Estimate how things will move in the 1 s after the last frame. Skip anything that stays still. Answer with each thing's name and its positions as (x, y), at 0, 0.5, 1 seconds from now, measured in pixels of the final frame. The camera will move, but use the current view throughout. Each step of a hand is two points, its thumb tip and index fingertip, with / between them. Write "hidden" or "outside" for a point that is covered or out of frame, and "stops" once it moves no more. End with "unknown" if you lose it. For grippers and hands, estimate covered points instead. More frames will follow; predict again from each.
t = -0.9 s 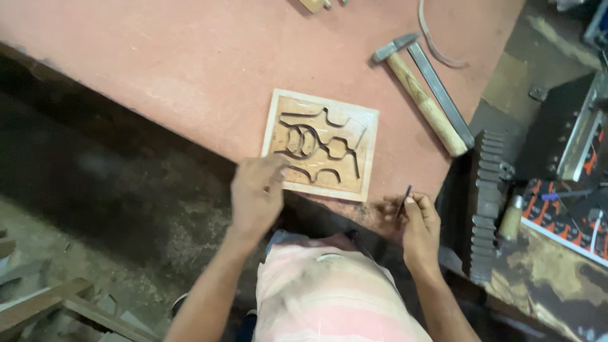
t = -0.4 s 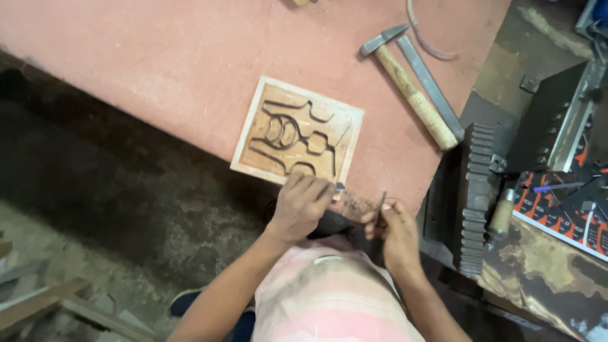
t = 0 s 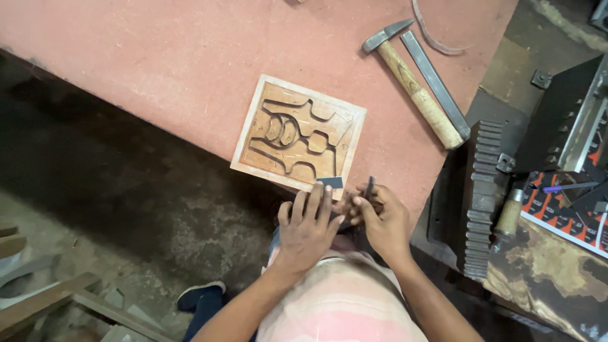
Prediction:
thin narrow metal blade strip: (369, 189) (352, 183) hidden
left hand: (341, 217)/(326, 188) (337, 220)/(325, 191) (329, 200)/(326, 181)
right hand: (358, 197)/(358, 188) (345, 194)/(347, 188) (355, 192)/(358, 189)

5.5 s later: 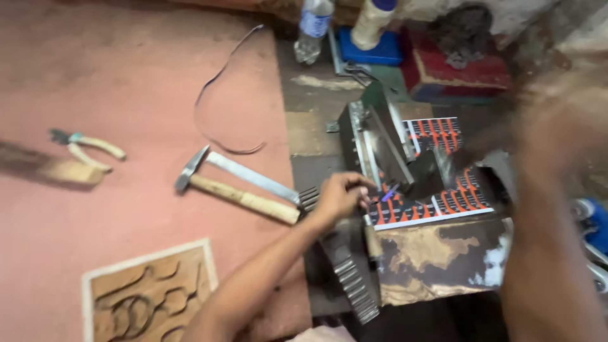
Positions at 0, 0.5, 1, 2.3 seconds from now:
square wooden die board with curved slots: (152, 302) (152, 302) (173, 310) (161, 313)
left hand: (366, 187)/(375, 182) (231, 328)/(226, 318) outside outside/(145, 340)
right hand: (506, 52)/(605, 0) (266, 305)/(265, 304) (252, 314)/(254, 305) (250, 324)/(250, 320)

